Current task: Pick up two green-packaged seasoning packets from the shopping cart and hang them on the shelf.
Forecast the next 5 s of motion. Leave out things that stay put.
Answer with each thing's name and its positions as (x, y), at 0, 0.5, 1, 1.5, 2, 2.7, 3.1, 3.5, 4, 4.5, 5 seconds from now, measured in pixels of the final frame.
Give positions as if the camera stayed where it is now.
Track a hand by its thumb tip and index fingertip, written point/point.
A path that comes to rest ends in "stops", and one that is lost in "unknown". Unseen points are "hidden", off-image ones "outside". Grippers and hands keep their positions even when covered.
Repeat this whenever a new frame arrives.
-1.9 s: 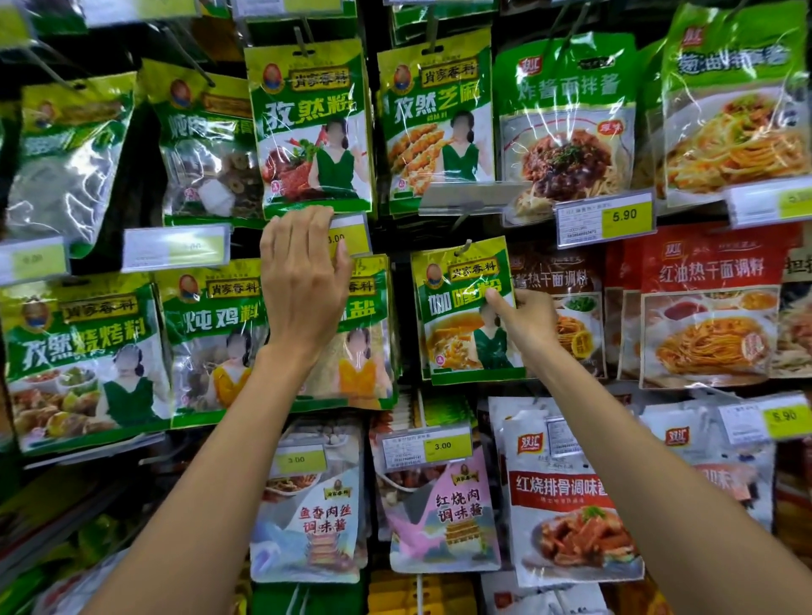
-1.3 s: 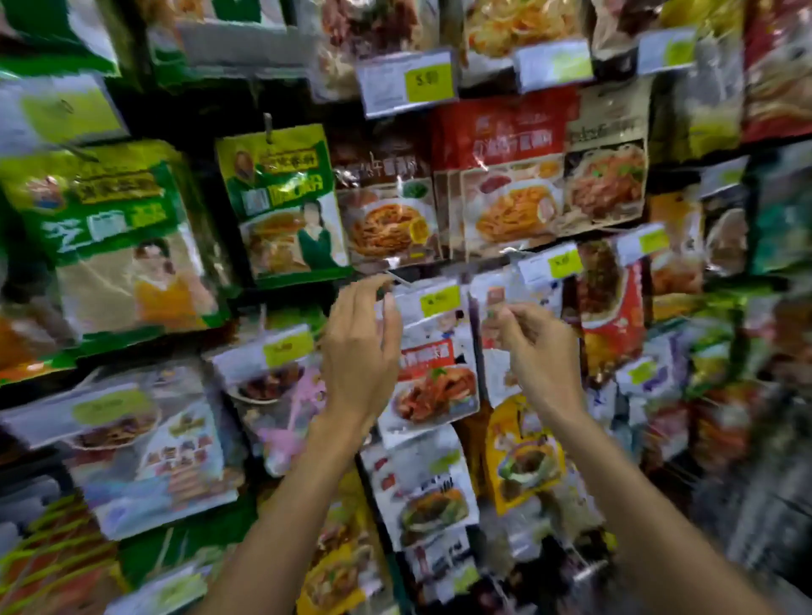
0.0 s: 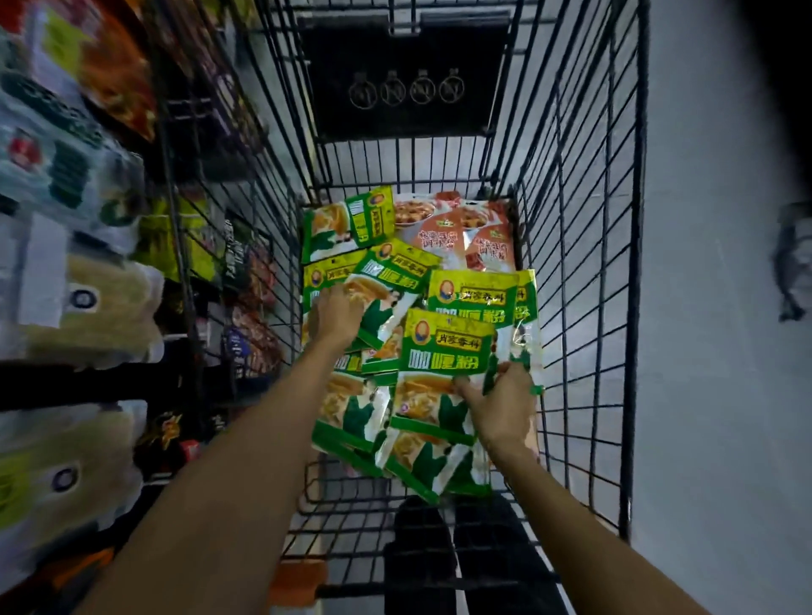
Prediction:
green curry powder packet: (441, 374) (448, 373) (454, 362) (346, 133) hidden hidden hidden hidden hidden hidden hidden
green curry powder packet: (384, 292) (380, 297) (354, 281) outside hidden hidden hidden hidden hidden hidden hidden
left hand: (359, 298)/(341, 288) (374, 305)/(339, 297) (352, 303)/(337, 292) outside unknown
right hand: (460, 378)/(495, 376) (463, 382)/(483, 384) (475, 357)/(471, 375) (367, 141)/(405, 194) unknown

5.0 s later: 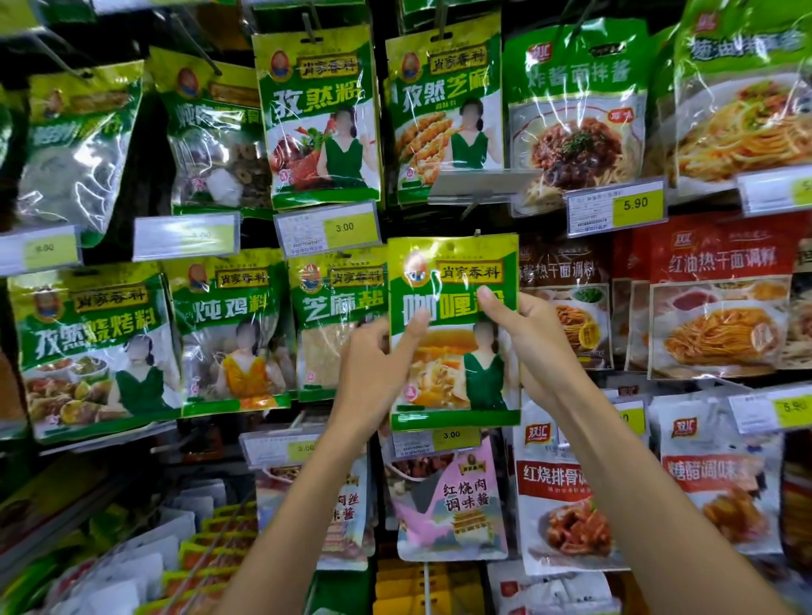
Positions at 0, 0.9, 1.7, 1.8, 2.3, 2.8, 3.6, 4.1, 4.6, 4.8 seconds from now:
green curry powder packet: (454, 330) (488, 306) (467, 305) (479, 304) stops
left hand: (429, 309)/(419, 339) (344, 220)/(327, 201) (346, 221)/(327, 198) (343, 225)/(327, 194) (656, 506)/(660, 511) outside outside outside outside outside
right hand: (482, 290)/(470, 307) (504, 266)/(497, 292) (504, 276)/(516, 300) (526, 283)/(530, 293) (744, 519)/(718, 537) outside unknown

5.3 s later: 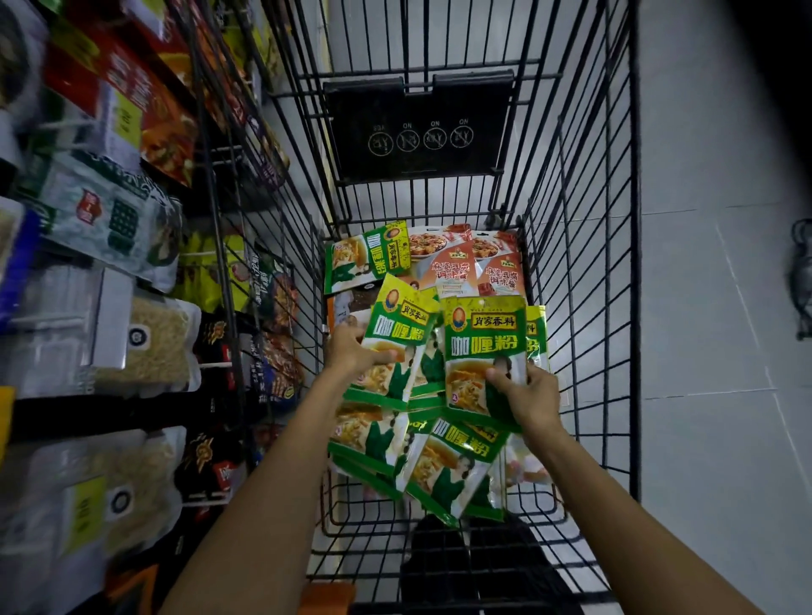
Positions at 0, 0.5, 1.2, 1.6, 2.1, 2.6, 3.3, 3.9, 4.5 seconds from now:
green curry powder packet: (485, 359) (431, 231) hidden hidden hidden hidden hidden hidden hidden
green curry powder packet: (396, 340) (200, 257) hidden hidden hidden hidden hidden hidden hidden
left hand: (394, 354)/(374, 338) (214, 270)/(198, 272) unknown
right hand: (487, 369)/(493, 369) (451, 244)/(450, 252) unknown

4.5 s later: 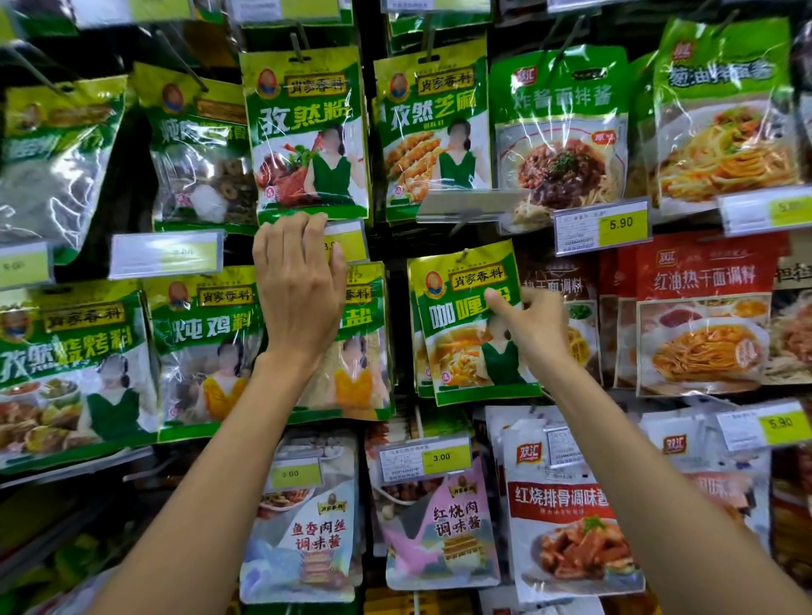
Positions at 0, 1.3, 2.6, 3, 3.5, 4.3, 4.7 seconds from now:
left hand: (329, 239)/(312, 220) (392, 299)/(391, 275) outside outside outside outside outside
right hand: (487, 287)/(489, 301) (559, 343)/(549, 352) unknown

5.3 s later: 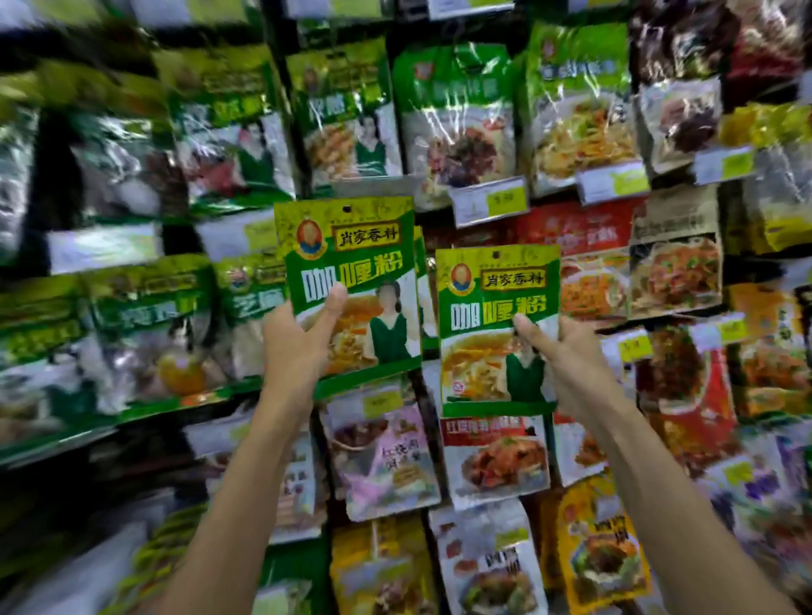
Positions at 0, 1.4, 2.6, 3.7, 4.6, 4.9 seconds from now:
green curry powder packet: (497, 330) (396, 291) hidden hidden hidden hidden
green curry powder packet: (351, 294) (277, 293) (402, 300) (403, 295) (393, 293) (396, 290)
left hand: (345, 278)/(337, 285) (259, 273)/(262, 292) (267, 228)/(250, 208) stops
right hand: (512, 312)/(529, 351) (405, 278)/(413, 293) (416, 258)/(407, 273) (401, 260)/(409, 270) (392, 314)/(422, 286) (400, 311)/(428, 280)

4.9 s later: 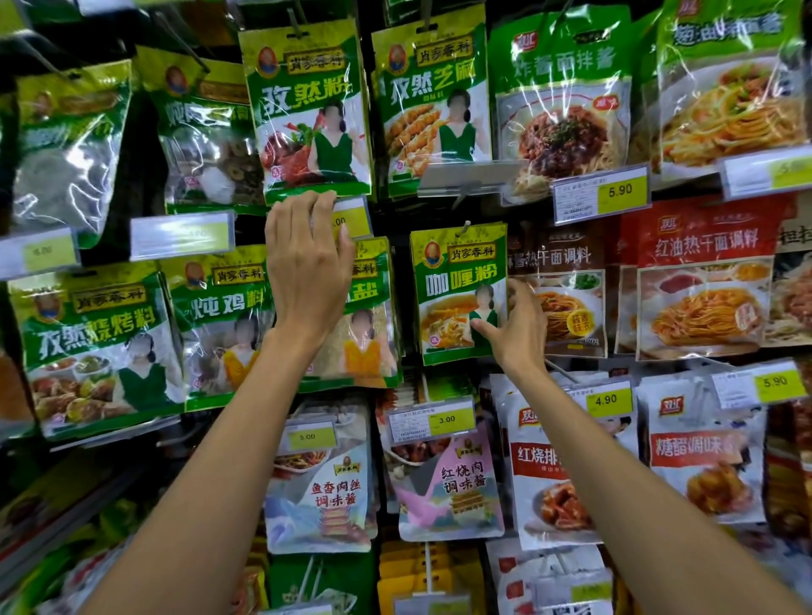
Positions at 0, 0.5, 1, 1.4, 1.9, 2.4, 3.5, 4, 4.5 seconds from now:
green curry powder packet: hidden hidden hidden outside outside outside outside outside (552, 337)
green curry powder packet: hidden hidden hidden outside outside outside outside outside (706, 366)
left hand: (338, 221)/(322, 196) (385, 266)/(380, 239) outside outside outside outside outside outside (529, 335)/(528, 322)
right hand: (472, 316)/(504, 283) (551, 316)/(554, 296) outside outside outside outside outside outside (719, 372)/(708, 388)

